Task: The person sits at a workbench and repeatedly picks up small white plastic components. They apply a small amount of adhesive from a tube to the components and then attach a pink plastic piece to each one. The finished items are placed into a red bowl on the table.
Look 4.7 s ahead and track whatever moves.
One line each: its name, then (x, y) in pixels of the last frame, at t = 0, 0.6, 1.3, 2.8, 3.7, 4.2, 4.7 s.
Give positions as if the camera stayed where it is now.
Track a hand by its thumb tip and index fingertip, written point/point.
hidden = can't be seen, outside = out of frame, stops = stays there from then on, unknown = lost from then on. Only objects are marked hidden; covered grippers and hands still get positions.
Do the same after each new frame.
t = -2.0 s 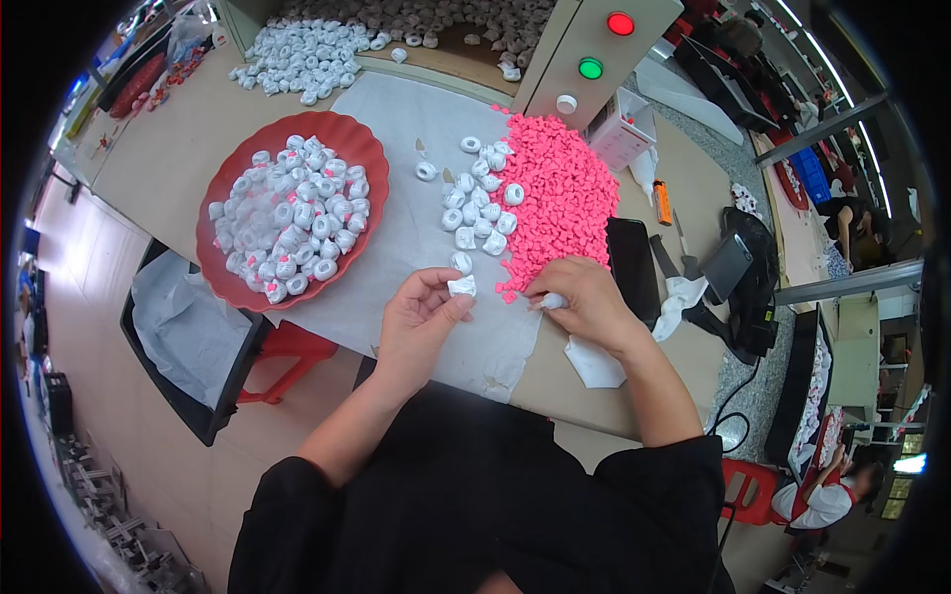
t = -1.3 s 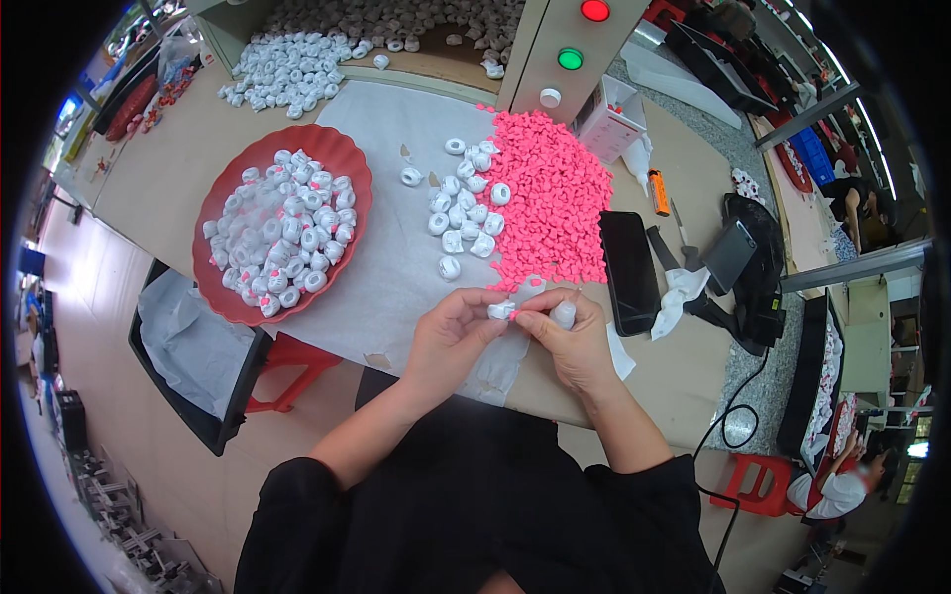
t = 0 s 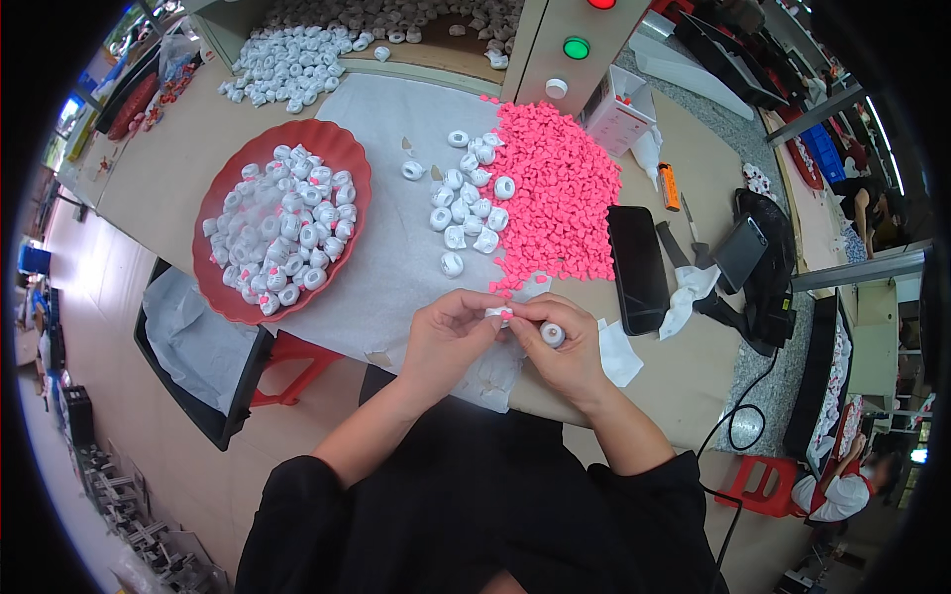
translucent glue bottle: (553, 334) (544, 342) hidden (547, 355) (569, 294) (594, 300) (580, 309)
white plastic component: (452, 263) (452, 263) (452, 263) (452, 263) (455, 267) (498, 294) (497, 297)
left hand: (494, 322)/(504, 303) (496, 322)/(505, 303) (495, 320)/(505, 301) (499, 330)/(509, 307) (464, 278)/(452, 257) (498, 311)/(496, 279) (498, 314)/(498, 283)

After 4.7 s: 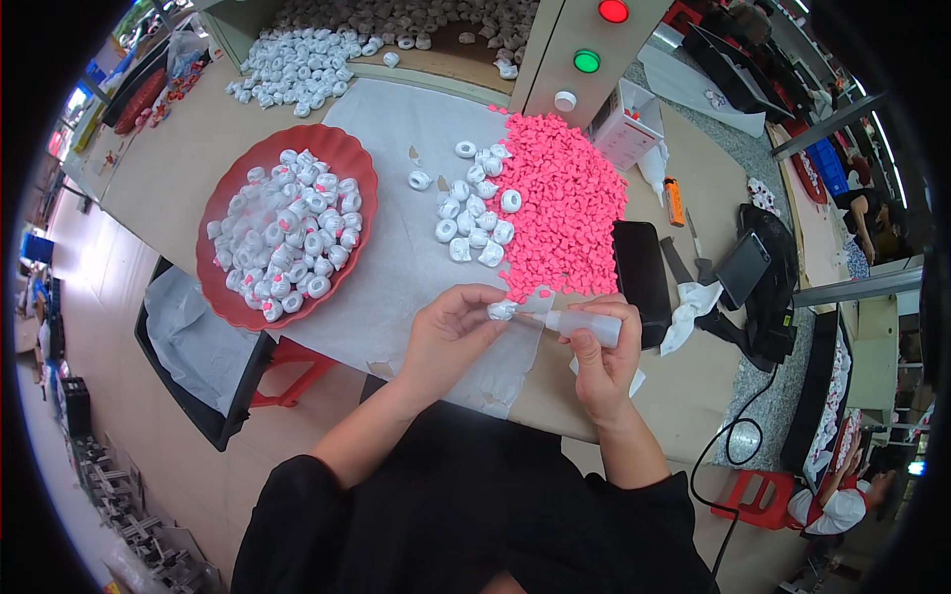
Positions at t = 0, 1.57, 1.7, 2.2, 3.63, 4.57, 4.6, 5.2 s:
small pink plastic piece: hidden hidden hidden hidden (546, 295) (517, 327) stops
right hand: (576, 331)/(587, 312) (562, 337)/(585, 315) (563, 337)/(585, 316) (562, 340)/(583, 319) (556, 304)/(558, 295) (525, 330)/(530, 315) (525, 331)/(529, 316) (520, 331)/(521, 314)

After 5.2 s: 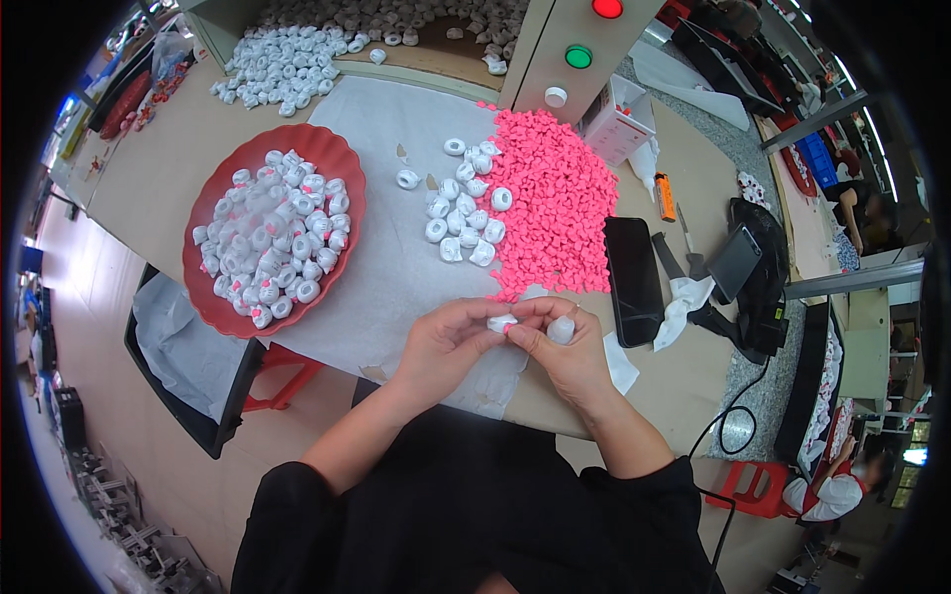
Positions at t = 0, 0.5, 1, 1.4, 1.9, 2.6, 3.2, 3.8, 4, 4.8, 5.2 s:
translucent glue bottle: (560, 330) (554, 336) (539, 352) (549, 336) (544, 344) (541, 344) (562, 324) (543, 352) (566, 332) (594, 287) (581, 308)
white plastic component: (501, 322) (498, 316) (492, 319) (495, 313) (496, 316) (496, 315) (504, 314) (495, 316) (468, 297) hidden hidden
white plastic component: (450, 249) (450, 249) (450, 249) (450, 249) (450, 249) (450, 249) (450, 249) (450, 249) (450, 249) (442, 282) (481, 303)
left hand: (496, 336)/(505, 308) (497, 328)/(505, 303) (491, 325)/(500, 309) (494, 319)/(505, 299) (493, 321)/(504, 303) (495, 317)/(507, 302) (495, 305)/(506, 300) (494, 323)/(503, 305) (461, 305)/(463, 286) (460, 292)/(455, 267) (492, 322)/(491, 283)
right hand: (514, 331)/(514, 314) (511, 325)/(510, 314) (509, 333)/(508, 321) (511, 324)/(507, 312) (510, 330)/(513, 322) (511, 328)/(512, 316) (520, 314)/(513, 309) (514, 330)/(510, 313) (520, 326)/(526, 296) (595, 287)/(594, 265) (580, 307)/(584, 287)

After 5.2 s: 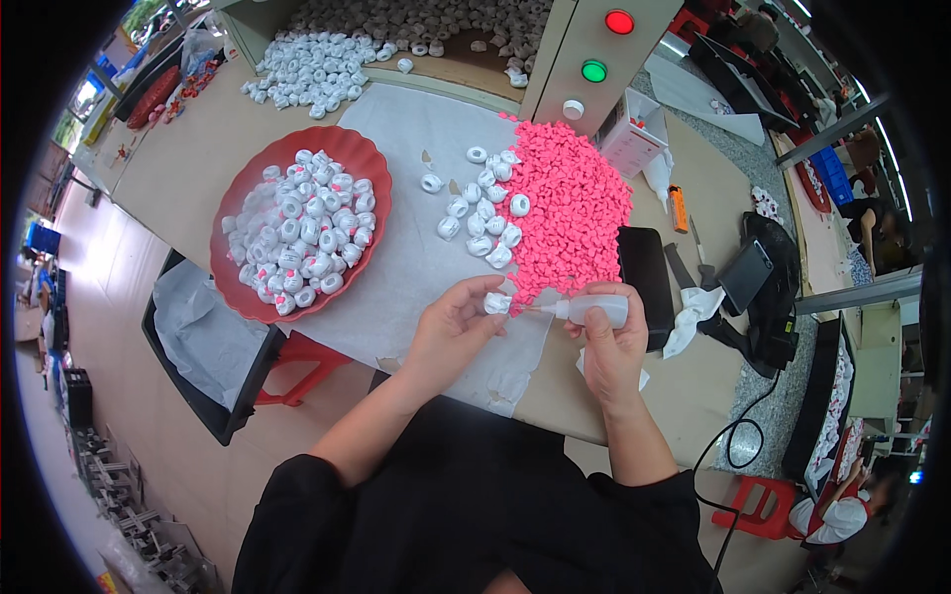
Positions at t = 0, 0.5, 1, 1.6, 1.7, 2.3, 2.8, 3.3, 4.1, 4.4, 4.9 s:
translucent glue bottle: (591, 310) (579, 320) (577, 321) (573, 325) (573, 327) (575, 327) (574, 329) (572, 330) (583, 307) (568, 311) (522, 321)
white plastic component: (496, 303) (500, 309) (501, 310) (502, 312) (502, 311) (499, 309) (498, 310) (500, 312) (461, 285) (449, 283) (450, 283)
left hand: (506, 322)/(507, 285) (506, 327)/(505, 297) (506, 328)/(506, 299) (507, 329)/(505, 301) (507, 328)/(505, 300) (504, 326)/(503, 298) (503, 326)/(505, 297) (503, 329)/(505, 300) (470, 299)/(462, 275) (459, 297)/(451, 271) (456, 297)/(450, 272)
right hand: (590, 309)/(595, 291) (569, 327)/(581, 307) (565, 329)/(579, 307) (554, 335)/(579, 312) stops

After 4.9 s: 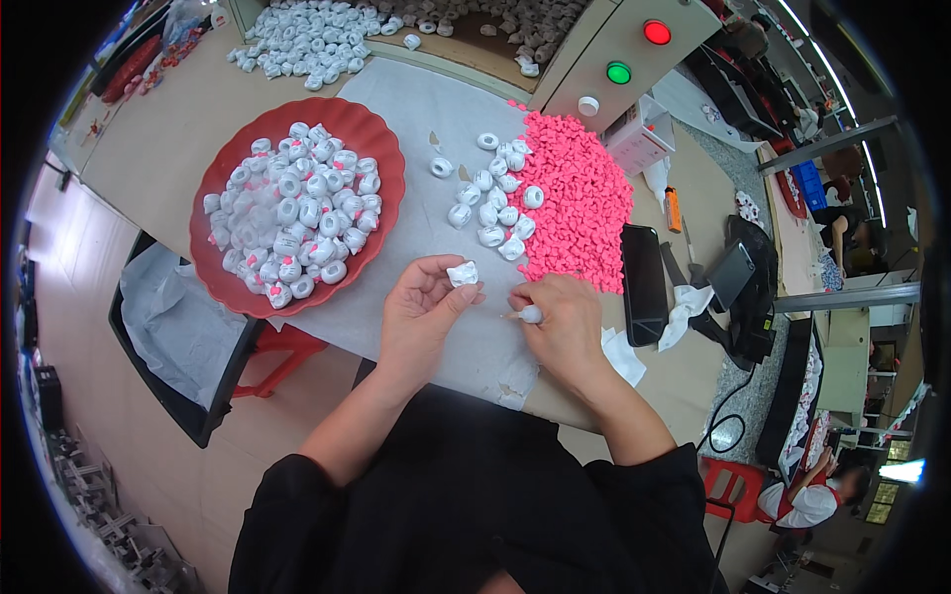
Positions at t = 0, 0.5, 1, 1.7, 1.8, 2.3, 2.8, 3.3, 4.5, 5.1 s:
translucent glue bottle: (529, 313) (536, 319) (583, 317) (573, 321) (570, 325) (561, 336) (554, 340) (553, 339) (565, 340) (583, 313)
white plastic component: (462, 273) (469, 278) (515, 300) (517, 317) (516, 315) (510, 309) (509, 308) (509, 307) (514, 306) (430, 251)
small pink plastic piece: hidden hidden (531, 310) (526, 314) (525, 314) (517, 313) (516, 313) (516, 312) (520, 313) (440, 252)
left hand: (471, 289)/(463, 262) (477, 295)/(470, 267) (512, 312)/(517, 286) (510, 325)/(522, 305) (512, 325)/(522, 303) (510, 317)/(517, 297) (506, 316)/(515, 298) (506, 314)/(515, 299) (514, 318)/(521, 294) (427, 263)/(425, 238)
right hand: (521, 305)/(523, 298) (528, 315)/(524, 302) (540, 314)/(539, 306) (530, 320)/(531, 307) (528, 320)/(529, 308) (527, 323)/(525, 309) (526, 327)/(528, 313) (526, 329)/(528, 312) (531, 325)/(529, 303) (554, 308)/(553, 286)

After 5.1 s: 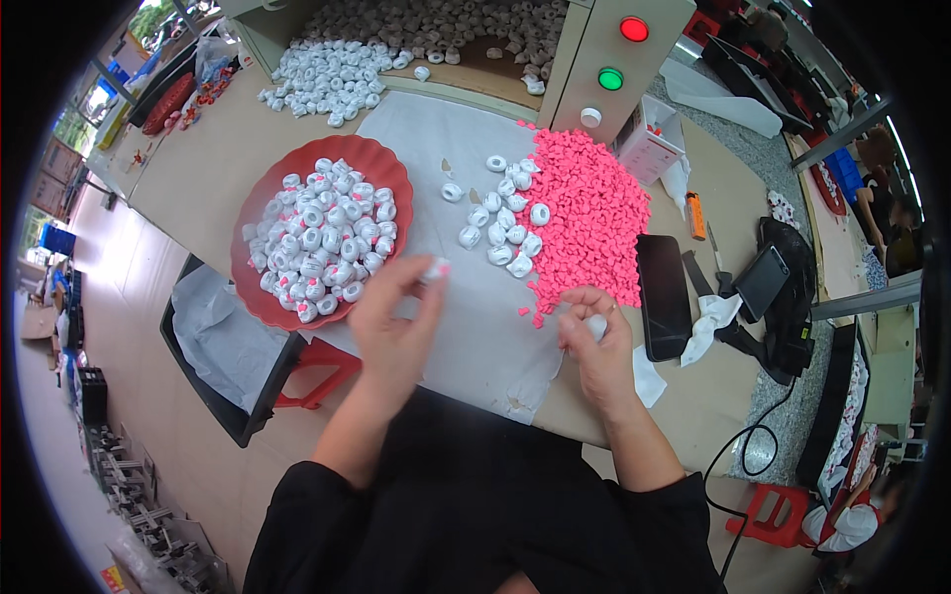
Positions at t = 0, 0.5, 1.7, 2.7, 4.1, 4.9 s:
translucent glue bottle: (593, 327) (598, 302) (601, 322) (594, 325) (593, 331) (602, 311)
white plastic component: (499, 254) (503, 254) (516, 309) (519, 312) (519, 311) (478, 282)
left hand: (434, 282)/(429, 259) (492, 268)/(500, 241) (519, 324)/(518, 295) (521, 329)/(526, 298) (520, 327)/(525, 295) (483, 298)/(478, 272)
right hand: (563, 323)/(563, 301) (609, 297)/(599, 277) (591, 329)/(605, 307) (578, 332)/(598, 309) (571, 338)/(595, 316) (576, 319)/(583, 303)

